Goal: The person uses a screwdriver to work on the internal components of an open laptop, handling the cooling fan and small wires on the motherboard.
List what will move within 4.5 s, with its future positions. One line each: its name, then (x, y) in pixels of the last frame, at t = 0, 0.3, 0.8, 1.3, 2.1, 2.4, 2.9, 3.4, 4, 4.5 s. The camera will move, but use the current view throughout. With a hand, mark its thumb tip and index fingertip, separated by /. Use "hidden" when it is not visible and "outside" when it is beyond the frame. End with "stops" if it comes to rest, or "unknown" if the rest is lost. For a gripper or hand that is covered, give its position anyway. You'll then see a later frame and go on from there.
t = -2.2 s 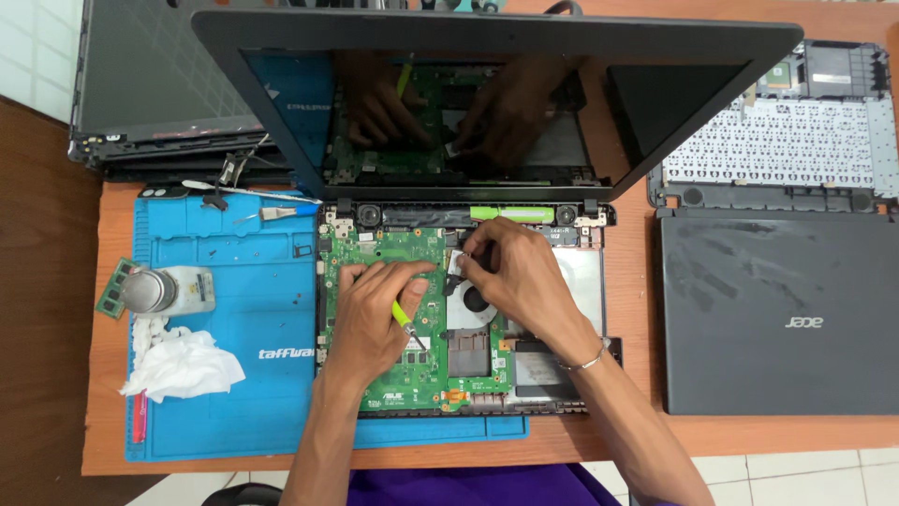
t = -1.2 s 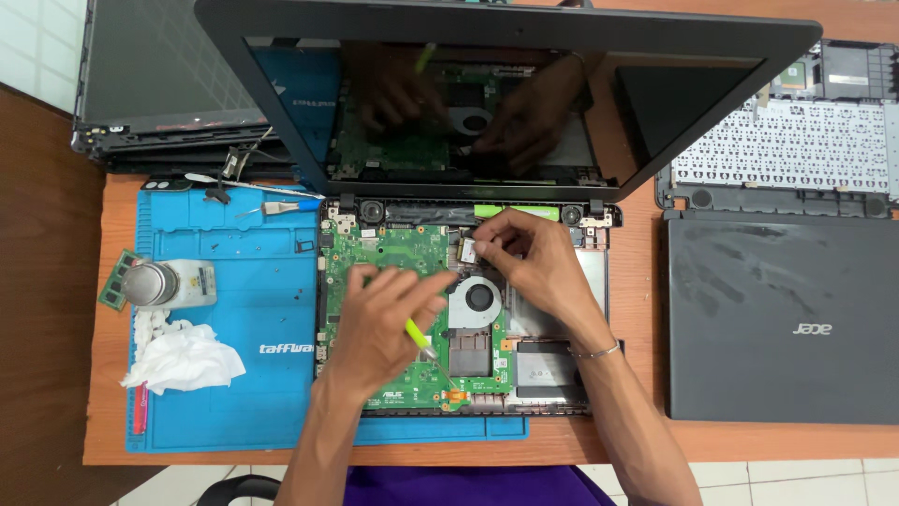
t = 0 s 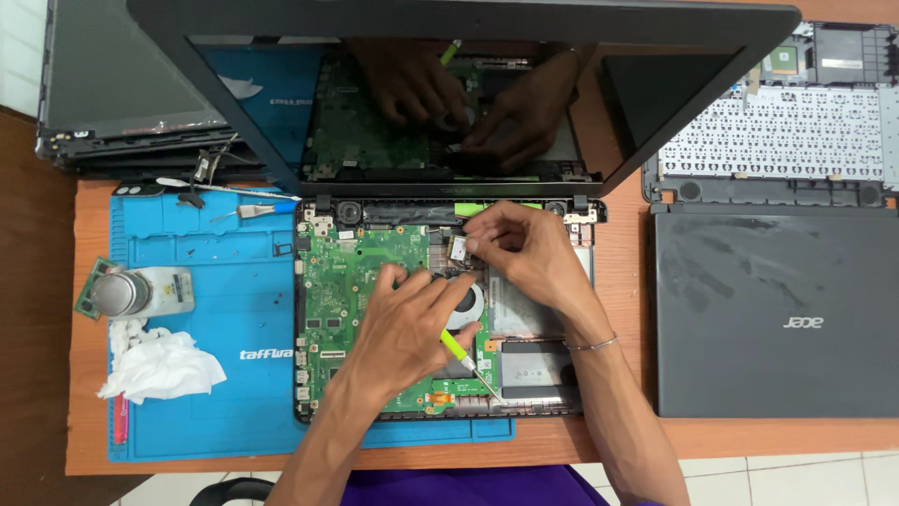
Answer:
lime-green screwdriver: (464, 357) (453, 357) (454, 354) (423, 350) (424, 377) (405, 362) (417, 332) (413, 313) (443, 288) (434, 281)
left hand: (477, 324)/(466, 280) (469, 332)/(470, 275) (453, 321)/(453, 279) (396, 335)/(428, 285) (417, 347)/(435, 316) (408, 325)/(416, 291) (401, 310)/(432, 280) (426, 288)/(429, 272) (417, 286)/(431, 275) (409, 278)/(423, 269)
right hand: (468, 246)/(469, 234) (467, 246)/(469, 234) (466, 244)/(463, 234) (469, 242)/(448, 229) (469, 219)/(461, 218) (487, 259)/(473, 254) (453, 332)/(462, 267) (457, 329)/(478, 275) (459, 333)/(482, 281) (459, 332)/(484, 282)

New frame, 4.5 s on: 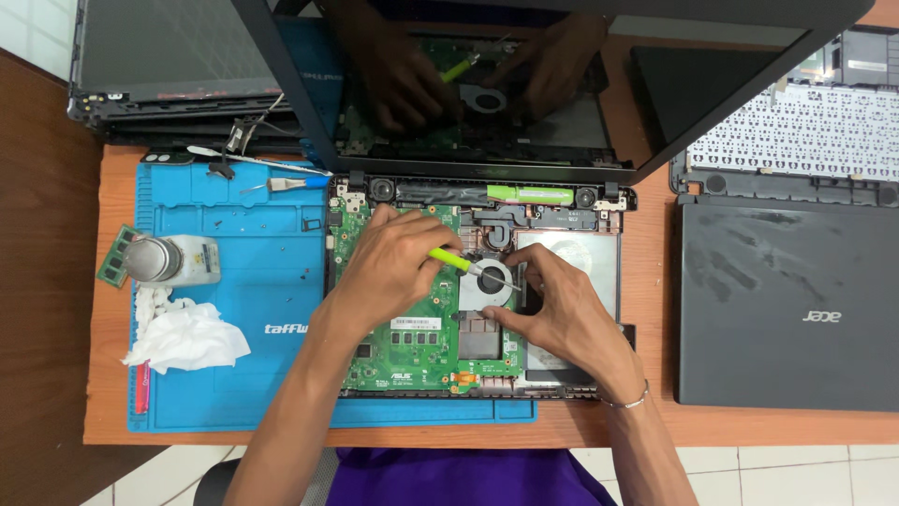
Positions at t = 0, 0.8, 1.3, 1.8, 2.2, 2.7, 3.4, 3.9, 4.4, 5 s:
lime-green screwdriver: (464, 264) (433, 257) (461, 328) (462, 319) (464, 313) (471, 323) (474, 341) (477, 341) (482, 340) (472, 341)
left hand: (438, 261)/(453, 252) (411, 256)/(426, 245) (434, 313)/(457, 272) (441, 307)/(449, 274) (444, 302)/(451, 275) (456, 308)/(457, 278) (456, 320)/(462, 282) (461, 312)/(463, 278) (464, 316)/(468, 279) (469, 316)/(463, 280)
right hand: (486, 316)/(511, 268) (469, 315)/(465, 267) (471, 306)/(475, 256) (465, 273)/(465, 253) (475, 270)/(478, 262) (474, 274)/(473, 256) (473, 273)/(471, 259) (473, 277)/(472, 246) (505, 284)/(514, 246) (511, 297)/(519, 269)

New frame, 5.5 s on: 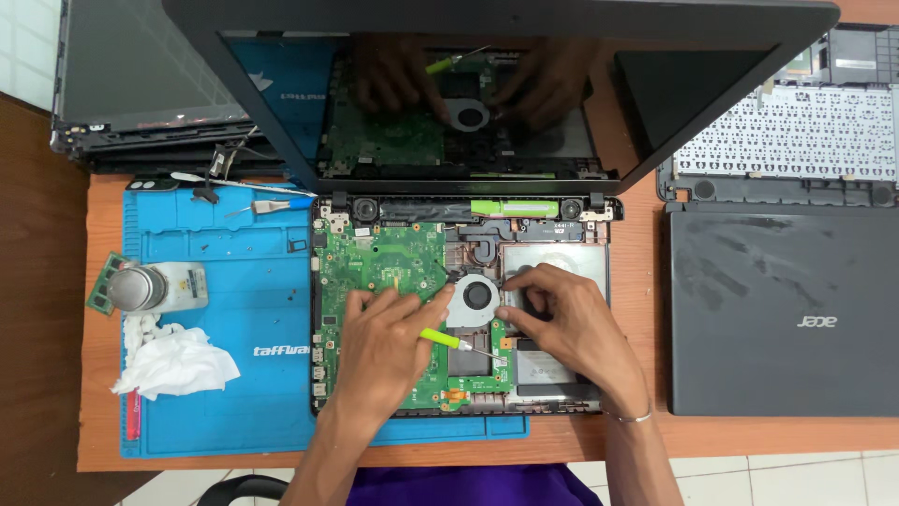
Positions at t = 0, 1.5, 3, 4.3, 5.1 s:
small wireless card with white label: hidden hidden (466, 268) (451, 239) (455, 255)
right hand: (499, 316)/(509, 290) (490, 319)/(502, 283) (476, 273)/(451, 250) (459, 239)/(445, 227) (464, 250)/(453, 241)

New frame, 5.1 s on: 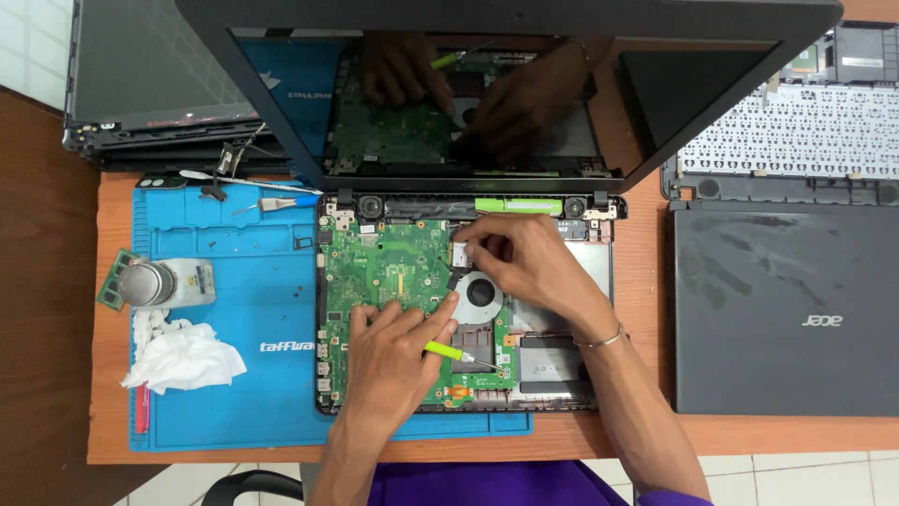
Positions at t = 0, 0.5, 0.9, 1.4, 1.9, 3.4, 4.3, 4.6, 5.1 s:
right hand: (471, 249)/(461, 240) (468, 246)/(464, 238) (471, 245)/(467, 237) (469, 259)/(463, 238) (472, 270)/(465, 243) stops

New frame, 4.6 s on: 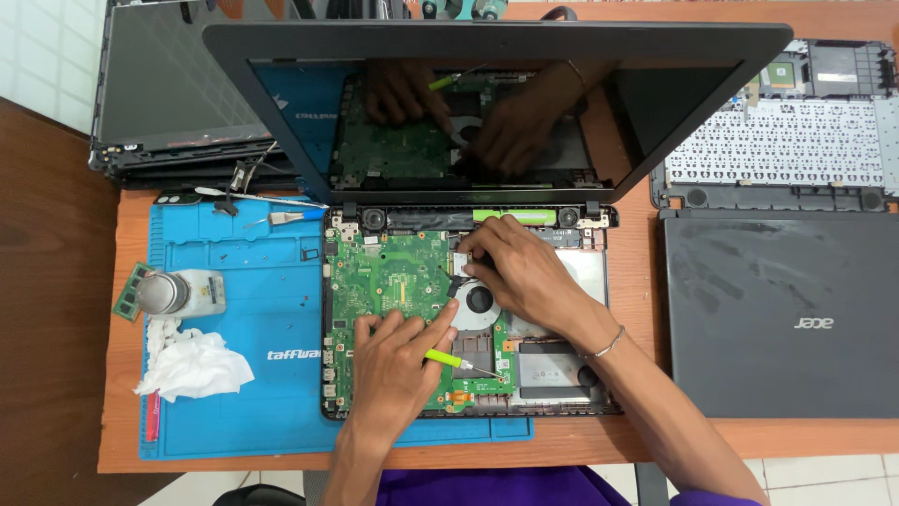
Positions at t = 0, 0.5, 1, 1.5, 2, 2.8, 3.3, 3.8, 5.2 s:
right hand: (469, 272)/(471, 252) (470, 273)/(467, 250) (470, 275)/(469, 251) (472, 271)/(468, 254) (469, 272)/(466, 249) (467, 275)/(466, 252) (465, 274)/(470, 251) (463, 269)/(465, 250) (478, 270)/(481, 230)

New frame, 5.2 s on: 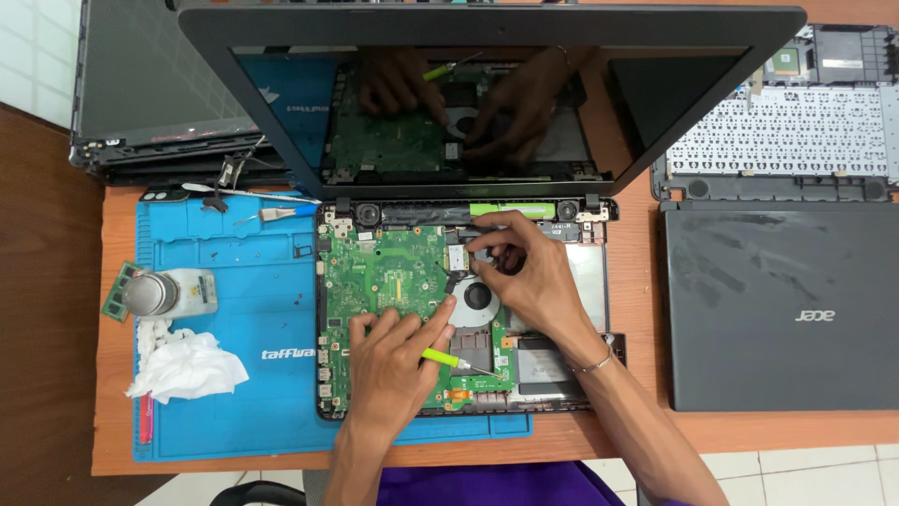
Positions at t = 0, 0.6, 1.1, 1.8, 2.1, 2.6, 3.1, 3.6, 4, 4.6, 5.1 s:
lime-green screwdriver: (455, 361) (456, 363) (456, 363) (454, 363) (455, 365) (455, 365) (455, 365) (449, 366) (443, 316) (449, 310) (446, 318)
left hand: (449, 335)/(451, 299) (450, 335)/(452, 301) (450, 335)/(450, 301) (449, 336)/(451, 302) (450, 339)/(452, 303) (450, 338)/(452, 302) (449, 338)/(451, 302) (445, 335)/(445, 295) (423, 279)/(460, 249) (426, 279)/(456, 269) (423, 278)/(456, 268)
right hand: (475, 266)/(478, 225) (473, 267)/(468, 244) (472, 269)/(469, 250) (468, 270)/(466, 253) (465, 266)/(463, 253) (466, 271)/(469, 250) (465, 271)/(463, 248) (486, 261)/(478, 243) (481, 287)/(473, 256) stops

